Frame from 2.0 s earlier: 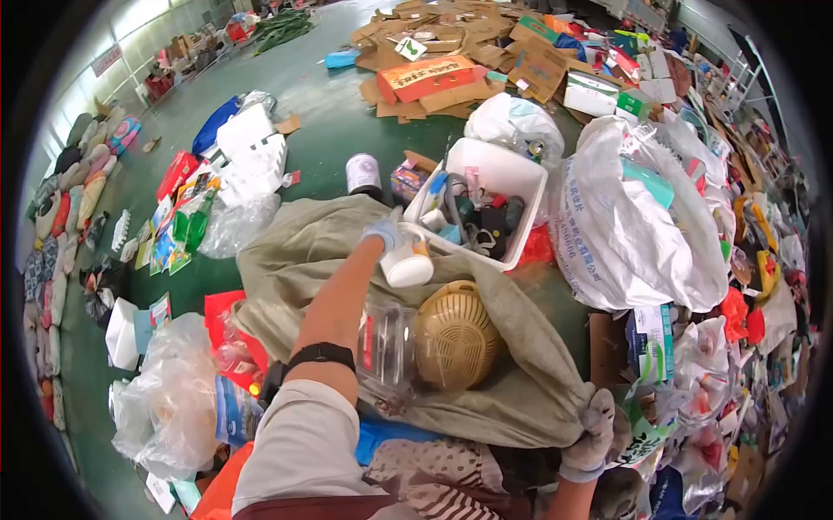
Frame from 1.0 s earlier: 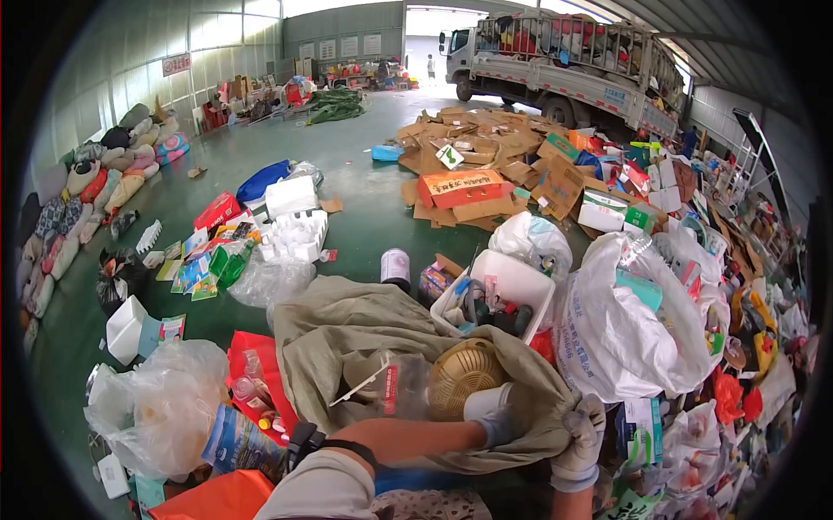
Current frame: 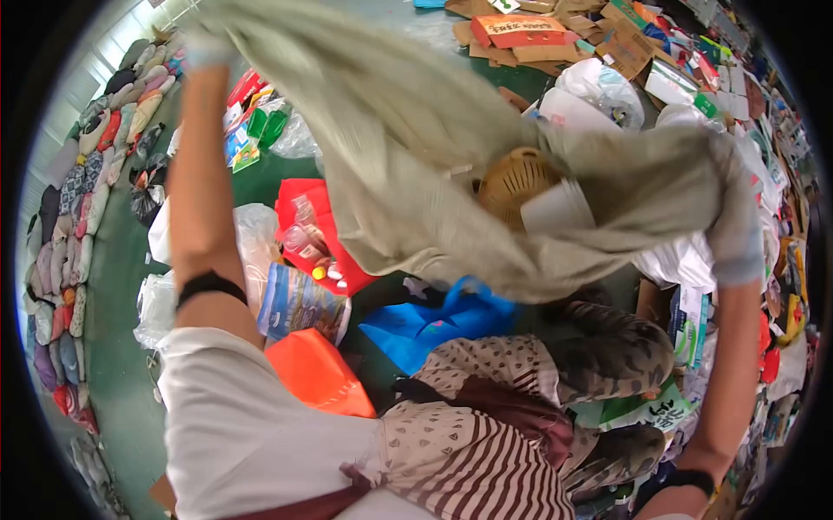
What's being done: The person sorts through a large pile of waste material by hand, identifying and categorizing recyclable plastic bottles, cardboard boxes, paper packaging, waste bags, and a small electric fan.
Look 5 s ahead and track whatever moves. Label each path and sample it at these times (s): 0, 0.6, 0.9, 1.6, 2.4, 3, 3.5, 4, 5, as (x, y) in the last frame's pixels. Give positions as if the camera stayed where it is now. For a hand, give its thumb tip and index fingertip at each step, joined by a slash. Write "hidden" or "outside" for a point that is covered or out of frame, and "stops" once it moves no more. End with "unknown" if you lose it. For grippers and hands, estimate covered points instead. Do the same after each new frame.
olive green woven sack: (442, 175) (462, 180) (501, 222) (673, 289) stops
white bottle with teal band: hidden hidden hidden (581, 479) (581, 479) (554, 496) (580, 506) (593, 462) (599, 458)
clear long-necked bottle: hidden hidden hidden (599, 465) (599, 465) (598, 470) (585, 440) (594, 436) (601, 429)
white bottle with red-marked label: hidden hidden hidden outside outside outside outside outside (553, 482)
smoky transparent cylindrical bottle: hidden hidden hidden hidden outside outside outside (556, 519) (572, 496)
small bottle with orange label: hidden hidden hidden hidden (572, 515) (572, 515) (572, 515) (572, 515) (591, 489)
left hand: (229, 20)/(227, 10) (237, 90)/(245, 93) (458, 166)/(473, 154) (638, 160)/(627, 156) (642, 459)/(643, 458) (603, 474)/(621, 462) (589, 457)/(595, 446) (583, 463)/(607, 443) (585, 466)/(600, 447)
right hand: (720, 159)/(705, 131) (708, 222)/(697, 206) (660, 299)/(661, 288) outside (568, 501)/(582, 505) (541, 497)/(548, 501) (576, 516)/(582, 499) (545, 510)/outside (566, 482)/(560, 482)

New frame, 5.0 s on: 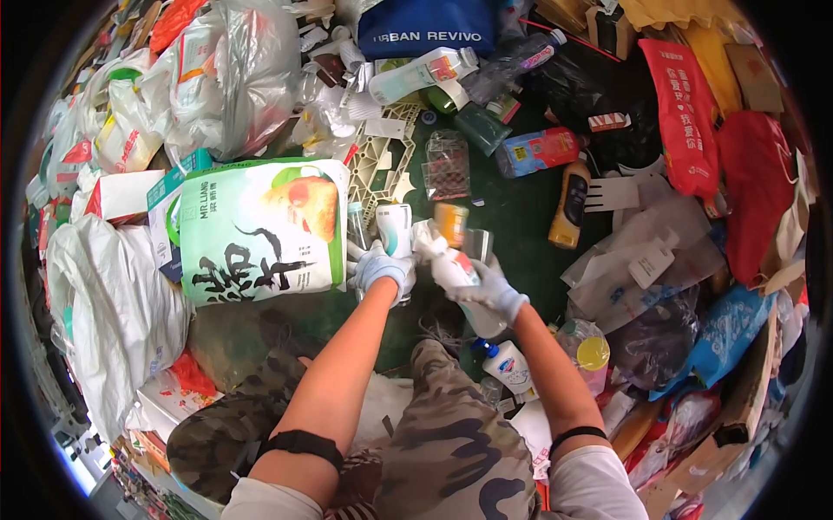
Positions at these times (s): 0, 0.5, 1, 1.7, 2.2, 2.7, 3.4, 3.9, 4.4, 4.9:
white bottle with teal band: (394, 234) (500, 264) (456, 242) hidden hidden hidden hidden hidden (445, 261) (440, 280)
white bottle with red-marked label: (466, 286) (408, 274) (409, 246) (384, 229) (396, 237) (393, 241) (394, 242) (412, 255) (405, 247) (413, 254)
small bottle with orange label: (450, 224) (426, 215) hidden hidden hidden hidden hidden hidden hidden hidden
left hand: (414, 261)/(378, 241) (414, 300)/(405, 251) (413, 249)/(387, 216) (393, 260)/(392, 247) (413, 274)/(404, 259) (412, 273)/(408, 258) (415, 272)/(408, 258) (413, 281)/(411, 266) (415, 275)/(414, 260) (398, 263)/(413, 265)
right hand: (452, 296)/(464, 261) (517, 257)/(487, 246) (471, 257)/(452, 218) unknown

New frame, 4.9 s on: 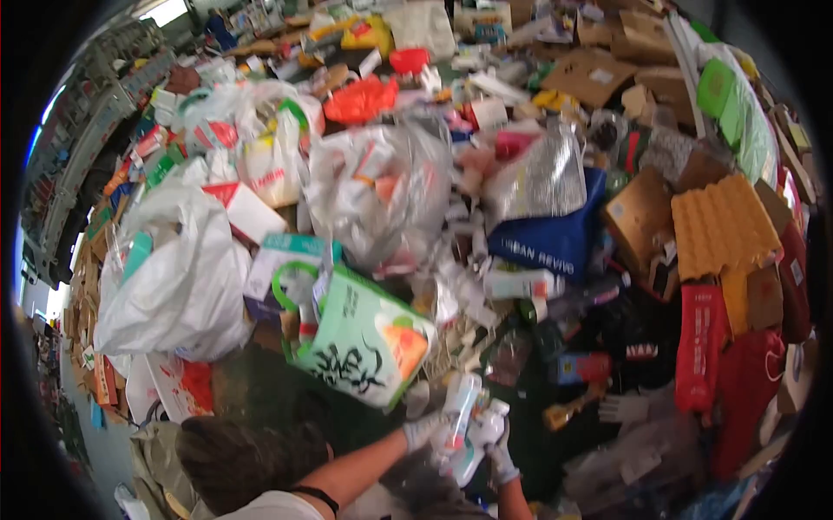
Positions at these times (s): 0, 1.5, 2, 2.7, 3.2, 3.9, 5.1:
white bottle with teal band: (482, 435) hidden (117, 252) (103, 290) hidden hidden hidden
clear long-necked bottle: hidden (117, 340) (128, 284) hidden hidden hidden hidden
white bottle with red-marked label: (457, 412) (186, 143) (140, 223) (188, 241) (188, 241) hidden hidden
red and blue labelled bottle: (581, 368) hidden hidden hidden hidden (572, 365) (427, 396)
white bottle with teal and orange label: (523, 285) (523, 285) (523, 285) (523, 285) (523, 285) (523, 285) (547, 301)
clear bottle with purple label: (592, 295) (592, 295) (592, 295) (592, 295) (592, 295) (592, 295) (572, 304)
left hand: (455, 414)/(461, 419) (60, 229)/(77, 207) (93, 246)/(101, 239) (119, 351)/(123, 346) (115, 405)/(111, 386) (439, 425)/(440, 416) (441, 423)/(432, 402)
right hand: (486, 445)/(503, 410) (47, 196)/(71, 204) (122, 241)/(136, 198) (178, 264)/(182, 259) (369, 402)/(360, 366) (572, 377)/(581, 345) (530, 322)/(545, 319)

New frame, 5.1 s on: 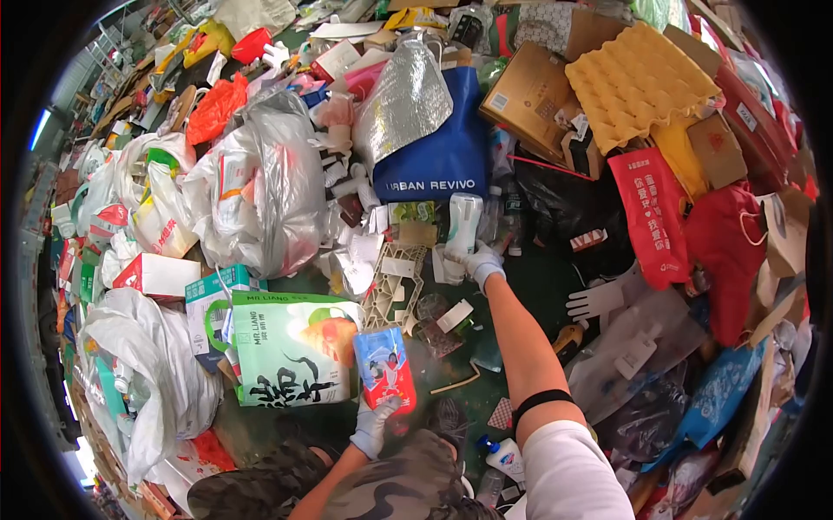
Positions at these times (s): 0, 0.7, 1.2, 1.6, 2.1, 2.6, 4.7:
red and blue labelled bottle: (384, 370) (212, 328) (98, 386) (104, 416) (112, 424) stops
white bottle with teal and orange label: (462, 225) (308, 401) (80, 449) (94, 421) hidden hidden (100, 421)
clear bottle with purple label: (491, 217) (251, 257) (133, 403) (116, 438) hidden hidden hidden
yellow bottle with dark label: (569, 338) (569, 338) (569, 338) (569, 338) (569, 338) (530, 346) hidden
left hand: (399, 400)/(384, 381) (162, 518)/(187, 455) unknown
right hand: (449, 257)/(467, 244) (366, 505)/(294, 390) unknown

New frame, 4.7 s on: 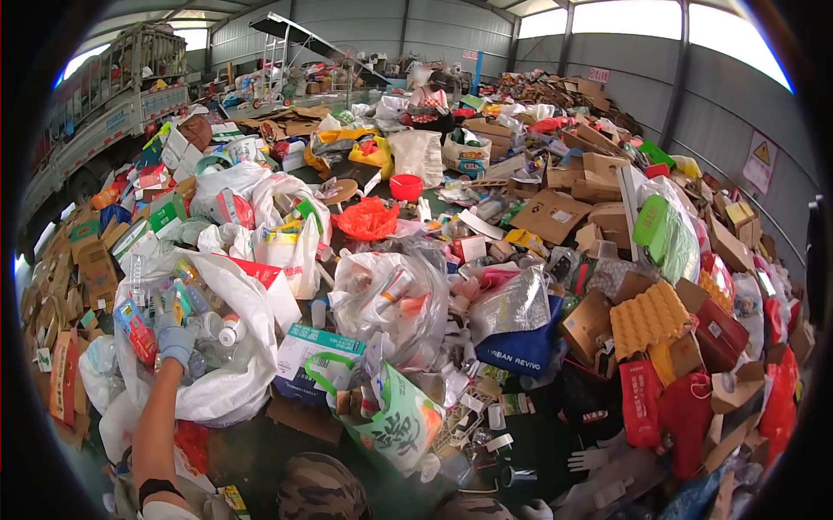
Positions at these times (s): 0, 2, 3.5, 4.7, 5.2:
small clear water bottle: hidden hidden hidden (129, 346) (173, 407)
left hand: (193, 326)/(169, 290) (454, 442)/(451, 420) unknown
right hand: (521, 507)/(529, 500) outside unknown

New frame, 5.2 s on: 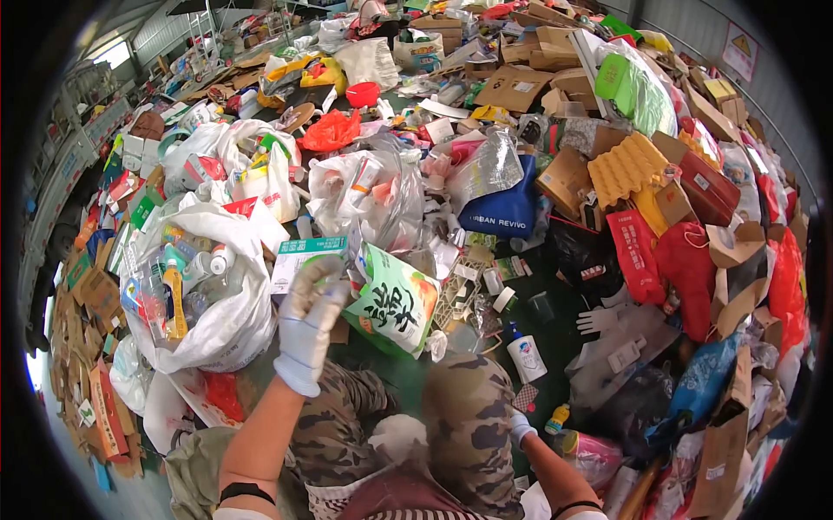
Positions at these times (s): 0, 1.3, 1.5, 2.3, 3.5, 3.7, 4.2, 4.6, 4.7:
white and teal handheld fan: hidden hidden (424, 149) (466, 212) (473, 216) (473, 216) (417, 192) stops
left hand: (340, 292)/(333, 264) (330, 236)/(329, 229) (339, 236)/(337, 227) (399, 199)/(423, 213) (425, 245)/(419, 194) (429, 245)/(416, 201) (383, 209)/(416, 240) stops
right hand: (495, 416)/(494, 411) (424, 155)/(429, 160) (435, 147)/(435, 149) (484, 202)/(457, 208) (496, 192)/(477, 181) (499, 188)/(479, 176) (461, 184)/(442, 186) (445, 198)/(437, 195) (435, 212)/(431, 201)

